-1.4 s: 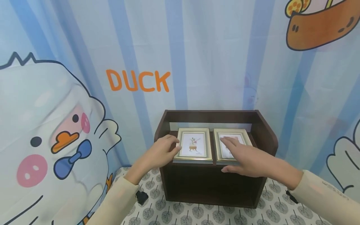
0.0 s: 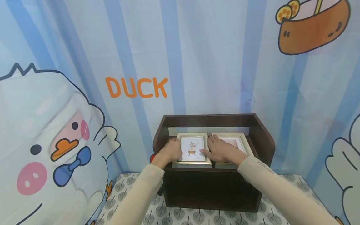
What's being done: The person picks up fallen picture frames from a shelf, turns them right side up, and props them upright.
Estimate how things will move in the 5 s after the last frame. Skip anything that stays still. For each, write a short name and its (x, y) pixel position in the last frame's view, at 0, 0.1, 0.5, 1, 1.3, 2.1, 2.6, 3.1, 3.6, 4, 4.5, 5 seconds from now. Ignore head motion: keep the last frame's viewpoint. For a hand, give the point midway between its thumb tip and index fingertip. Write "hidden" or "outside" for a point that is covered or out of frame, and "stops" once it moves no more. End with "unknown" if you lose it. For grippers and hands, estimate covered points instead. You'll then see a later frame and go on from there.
gold picture frame with potted plant print: (192, 148) (193, 148) (192, 148) (192, 148) (191, 148) (191, 147) (191, 145) (191, 141) (191, 138) stops
left hand: (178, 141) (178, 141) (178, 141) (178, 141) (179, 142) (176, 141) (175, 138) (174, 130) (173, 126) (174, 124) (175, 124) (173, 120)
right hand: (202, 141) (202, 141) (202, 141) (201, 146) (200, 141) (201, 139) (202, 136) (205, 132) (206, 128) (207, 125) (207, 125) (209, 128)

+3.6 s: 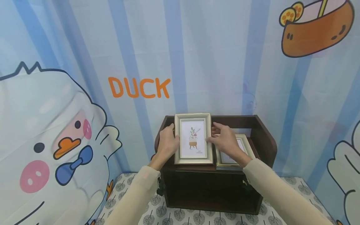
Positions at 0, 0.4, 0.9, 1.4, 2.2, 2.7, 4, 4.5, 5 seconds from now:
gold picture frame with potted plant print: (193, 139) (194, 137) (195, 136) (195, 138) (195, 140) (196, 138) (201, 136) (204, 136) (206, 136)
left hand: (175, 127) (176, 125) (176, 124) (175, 120) (176, 123) (179, 125) (199, 127) (205, 127) (208, 127)
right hand: (208, 129) (208, 126) (209, 126) (211, 129) (209, 126) (207, 121) (203, 116) (201, 118) (201, 118)

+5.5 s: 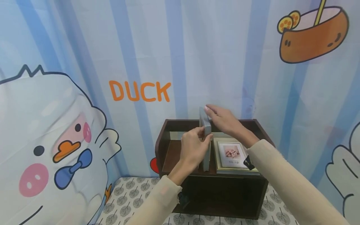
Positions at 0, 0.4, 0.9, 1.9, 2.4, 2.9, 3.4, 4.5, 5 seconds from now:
gold picture frame with potted plant print: (206, 139) (206, 141) (204, 140) (200, 143) (197, 144) (194, 145) (194, 144) stops
left hand: (208, 130) (207, 133) (198, 142) (188, 145) (183, 145) (181, 148) (180, 149) (192, 151) (193, 148)
right hand: (204, 107) (196, 116) (195, 117) (186, 120) (180, 122) (177, 123) (175, 124) (194, 124) (191, 126)

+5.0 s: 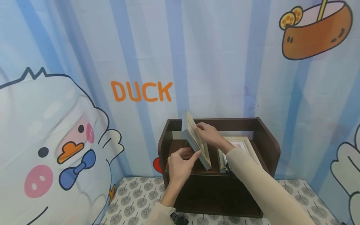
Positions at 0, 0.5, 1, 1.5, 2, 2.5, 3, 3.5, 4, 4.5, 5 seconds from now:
gold picture frame with potted plant print: (196, 141) (194, 141) (194, 141) (194, 141) (193, 140) (194, 141) (195, 142) (193, 141) (191, 142) stops
left hand: (196, 147) (195, 147) (189, 146) (182, 145) (179, 142) (179, 141) (177, 125) (176, 123) (174, 123) stops
right hand: (193, 125) (194, 125) (200, 127) (203, 130) (206, 133) (209, 135) (210, 139) (208, 142) (207, 142) stops

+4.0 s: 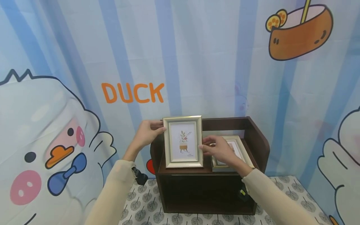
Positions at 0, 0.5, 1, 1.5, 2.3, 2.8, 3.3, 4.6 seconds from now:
left hand: (166, 124) (166, 124) (165, 124) (163, 123) (201, 139) (219, 151) (219, 150) (215, 156)
right hand: (199, 142) (197, 142) (197, 142) (199, 141) (224, 134) (230, 132) (226, 143) (231, 133)

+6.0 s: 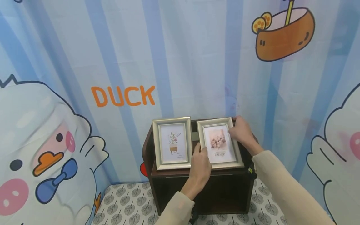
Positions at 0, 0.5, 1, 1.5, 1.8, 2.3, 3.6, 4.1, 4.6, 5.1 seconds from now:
gold picture frame with pink flower print: (219, 144) (220, 142) (220, 141) (222, 143) (223, 144) (223, 143) (219, 140) (222, 139) (223, 139) (226, 137)
left hand: (203, 149) (204, 146) (205, 146) (201, 143) (202, 145) (201, 144) (207, 145) (212, 147) (217, 147) (223, 147)
right hand: (229, 123) (230, 121) (232, 119) (235, 122) (236, 123) (235, 121) (226, 111) (224, 107) (222, 107) unknown

